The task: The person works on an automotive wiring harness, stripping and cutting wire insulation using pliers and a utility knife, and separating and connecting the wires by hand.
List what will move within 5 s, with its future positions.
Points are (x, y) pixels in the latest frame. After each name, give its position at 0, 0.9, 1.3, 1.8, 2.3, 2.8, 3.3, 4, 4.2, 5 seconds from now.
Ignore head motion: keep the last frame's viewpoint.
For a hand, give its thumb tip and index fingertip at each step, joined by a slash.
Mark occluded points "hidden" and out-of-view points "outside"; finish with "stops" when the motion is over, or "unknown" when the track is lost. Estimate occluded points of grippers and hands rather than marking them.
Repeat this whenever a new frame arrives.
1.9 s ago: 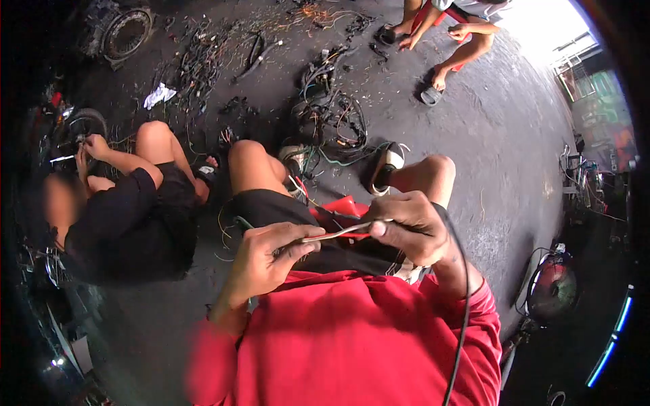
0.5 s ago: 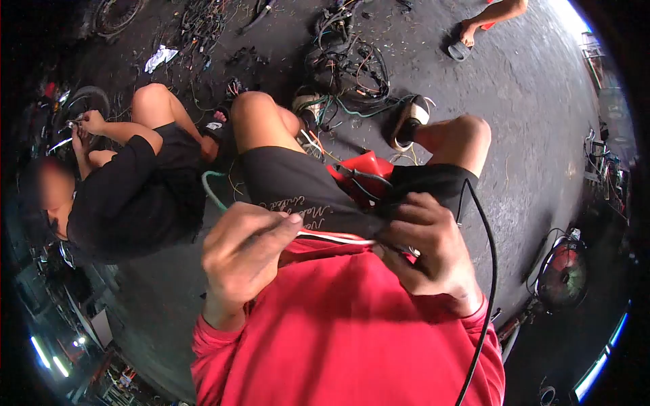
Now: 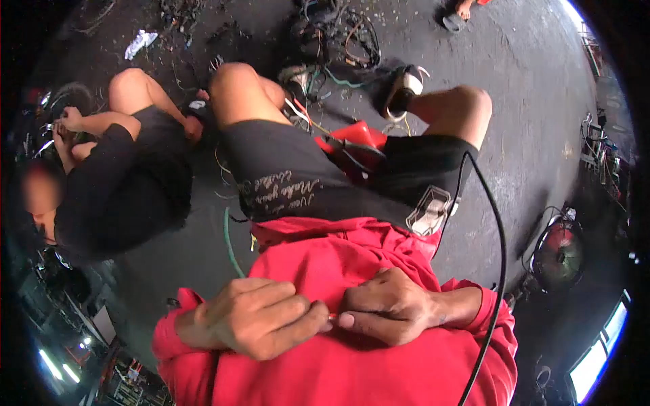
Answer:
green-sheathed cable with red and white wires: (232, 254) (207, 248) (227, 246) (234, 241) (322, 173) (362, 181) (383, 199) (379, 217) (375, 216) (288, 135)
left hand: (315, 314)/(313, 304) (288, 311)/(290, 292) (302, 305)/(314, 290) (304, 298)/(318, 287) (206, 231)/(206, 221) (295, 182)/(336, 165) (339, 247)/(355, 225) (386, 274)/(401, 260) (383, 276)/(395, 258) (107, 174)/(114, 145)
right hand: (345, 323)/(355, 321) (369, 309)/(367, 297) (366, 310)/(358, 292) (352, 301)/(354, 287) (496, 163)/(499, 159) (403, 185)/(383, 163) (397, 183)/(372, 160) (372, 217)/(346, 197) (373, 214)/(343, 197) (510, 263)/(511, 232)

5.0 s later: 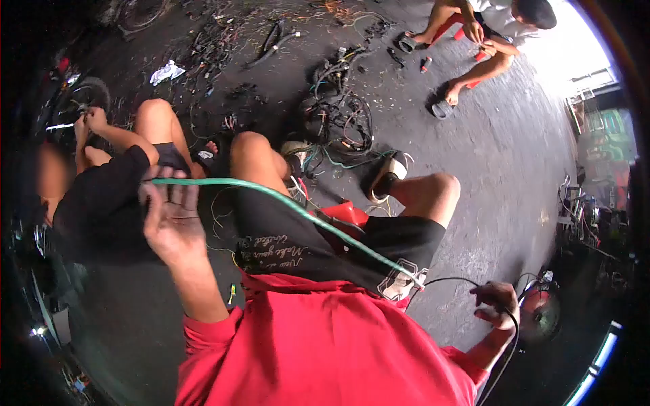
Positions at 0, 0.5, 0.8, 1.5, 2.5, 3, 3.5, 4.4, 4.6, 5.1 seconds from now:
green-sheathed cable with red and white wires: (295, 206) (284, 220) (263, 222) (278, 110) (336, 173) (331, 171) (332, 192) (323, 178) (327, 180) (316, 182)
diagonal cutting pliers with dark handles: (333, 221) (333, 221) (333, 221) (323, 231) (363, 183) (345, 197) (347, 187) (342, 199) (343, 200) (334, 200)
left hand: (143, 192)/(153, 170) (116, 161)/(130, 139) (71, 139)/(82, 103) (215, 106)/(230, 83) (332, 185)/(335, 167) (330, 200)/(332, 184) (331, 207)/(330, 193) (329, 203)/(330, 187) (334, 204)/(332, 191) (330, 213)/(331, 186)
right hand: (472, 319)/(472, 293) (459, 310)/(432, 274) (390, 284)/(394, 277) (328, 239)/(324, 226) (368, 245)/(377, 190) (356, 245)/(368, 209) (369, 236)/(377, 207) (377, 245)/(379, 215) (369, 244)/(374, 217) (359, 241)/(369, 213)

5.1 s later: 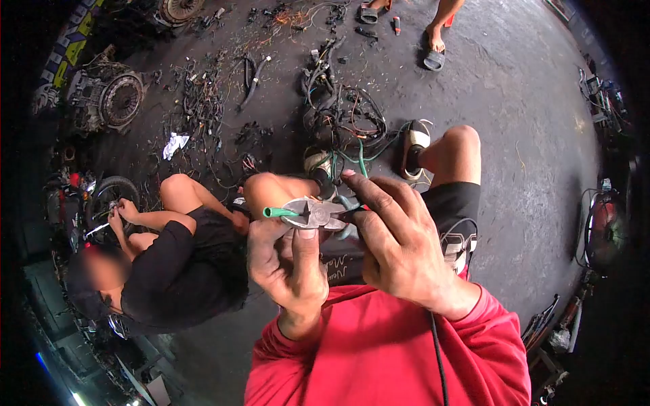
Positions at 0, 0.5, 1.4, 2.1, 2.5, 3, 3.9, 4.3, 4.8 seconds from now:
green-sheathed cable with red and white wires: (282, 213) (279, 213) (272, 218) (357, 275) (331, 183) (321, 225) (332, 242) (328, 232) (329, 236)
diagonal cutting pliers with dark handles: (324, 214) (319, 213) (318, 218) (363, 240) (361, 237) (380, 163) (341, 213) (341, 214) (338, 220)
left hand: (306, 235)/(299, 210) (303, 234)/(294, 209) (303, 238)/(293, 219) (350, 262)/(347, 248) (343, 254)/(334, 240) (295, 245)/(300, 234) (308, 231)/(309, 226) (316, 235)/(314, 232) (310, 231)/(307, 226)
right hand: (365, 243)/(360, 214) (365, 241)/(360, 211) (365, 242)/(360, 213) (342, 236)/(343, 193) (353, 239)/(348, 200) (419, 162)/(409, 123) (379, 262)/(364, 225) (382, 260)/(370, 221) (376, 262)/(364, 227)

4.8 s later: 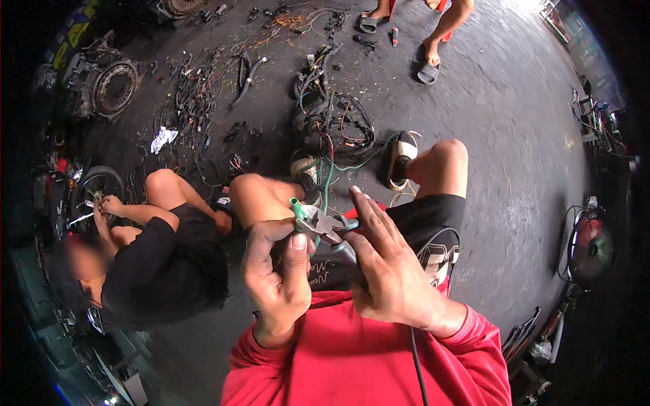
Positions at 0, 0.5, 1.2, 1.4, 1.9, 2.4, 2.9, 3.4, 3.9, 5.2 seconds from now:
green-sheathed cable with red and white wires: (316, 242) (319, 243) (302, 231) (307, 223) (245, 244) (291, 268) (300, 259) (308, 252) (307, 244) (320, 249)
diagonal cutting pliers with dark handles: (325, 225) (328, 223) (330, 223) (352, 232) (508, 159) (422, 196) (363, 253) (358, 244) (353, 248) (359, 246)
left hand: (297, 235)/(294, 231) (302, 240)/(301, 235) (294, 242)/(292, 234) (296, 253)/(297, 248) (238, 296)/(247, 289) (249, 253)/(267, 245) (282, 257)/(294, 254) (297, 261)/(297, 256) (290, 247)/(290, 238) (312, 254)/(311, 246)
right hand: (360, 270)/(350, 234) (362, 272)/(353, 235) (370, 260)/(360, 235) (391, 248)/(385, 230) (520, 201)/(513, 171) (447, 237)/(423, 206) (397, 286)/(362, 263) (388, 285)/(359, 268) (383, 287)/(361, 252) (396, 272)/(382, 243)

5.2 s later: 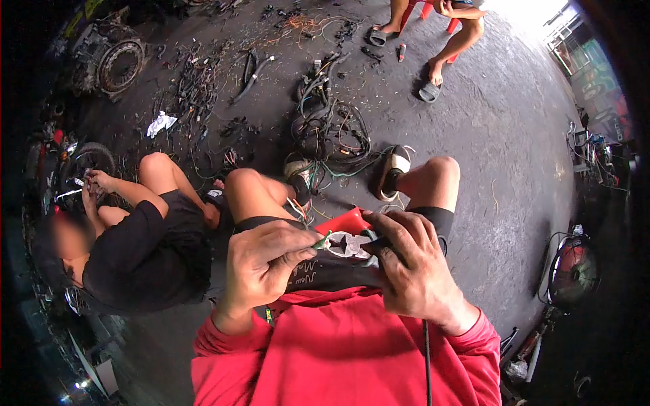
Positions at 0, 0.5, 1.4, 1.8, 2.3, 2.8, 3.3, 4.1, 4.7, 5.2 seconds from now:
green-sheathed cable with red and white wires: (320, 244) (327, 243) (309, 209) (310, 208) (314, 213) (317, 211) (316, 217) (312, 214) (316, 235) (324, 241)
diagonal cutting pliers with dark handles: (354, 246) (357, 247) (371, 276) (373, 275) (371, 285) (371, 283) (371, 282) (377, 258) (395, 279) (439, 259)
left hand: (312, 247)/(311, 240) (320, 251)/(319, 243) (345, 259)/(359, 252) (350, 258)/(345, 252) (352, 261)/(346, 253) (355, 262)/(348, 253) (351, 259)/(346, 257) (351, 247)/(352, 250) (368, 282)/(362, 277) (310, 251)/(307, 247)
right hand: (387, 274)/(377, 244) (390, 270)/(378, 244) (385, 312)/(372, 263) (384, 314)/(372, 273) (381, 324)/(364, 288) (380, 329)/(350, 296) (365, 309)/(365, 271) (393, 252)/(397, 237) (418, 268)/(411, 255) (465, 278)/(451, 254)

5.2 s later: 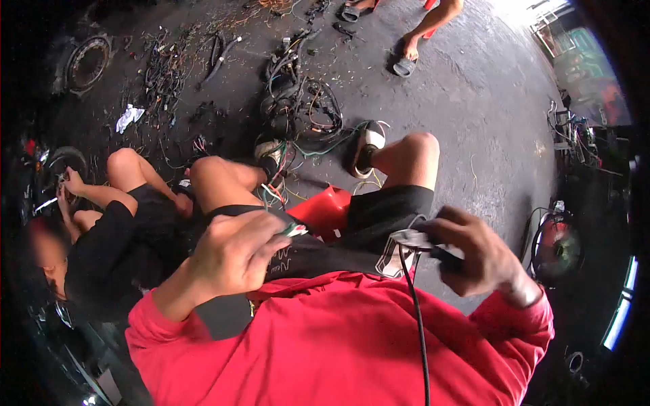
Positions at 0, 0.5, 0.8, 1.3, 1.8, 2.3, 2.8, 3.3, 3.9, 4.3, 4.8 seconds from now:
green-sheathed cable with red and white wires: (291, 230) (302, 218) (306, 215) (265, 236) (222, 226) (279, 227) (278, 225) (275, 224) (278, 240) (269, 269) (262, 266)
diagonal cutting pliers with dark handles: (419, 242) (349, 229) (345, 228) (368, 272) (460, 302) (374, 247) (397, 237) (350, 237) (365, 275) (375, 335) (382, 337)
left hand: (277, 242)/(274, 238) (297, 229)/(290, 229) (301, 227)/(295, 225) (315, 277)/(316, 266) (252, 297)/(247, 291) (305, 263)/(306, 254) (308, 254)/(307, 243) (307, 252)/(305, 243) (315, 283)/(313, 272) (319, 341)/(312, 331) (302, 339)/(296, 329)
right hand: (449, 261)/(433, 237) (388, 270)/(373, 245) (378, 269)/(369, 241) (385, 289)/(389, 260) (437, 333)/(441, 314) (387, 291)/(369, 265) (401, 292)/(374, 267) (384, 266)/(369, 246) (382, 287)/(384, 261) (374, 354)/(369, 341) (378, 352)/(375, 339)

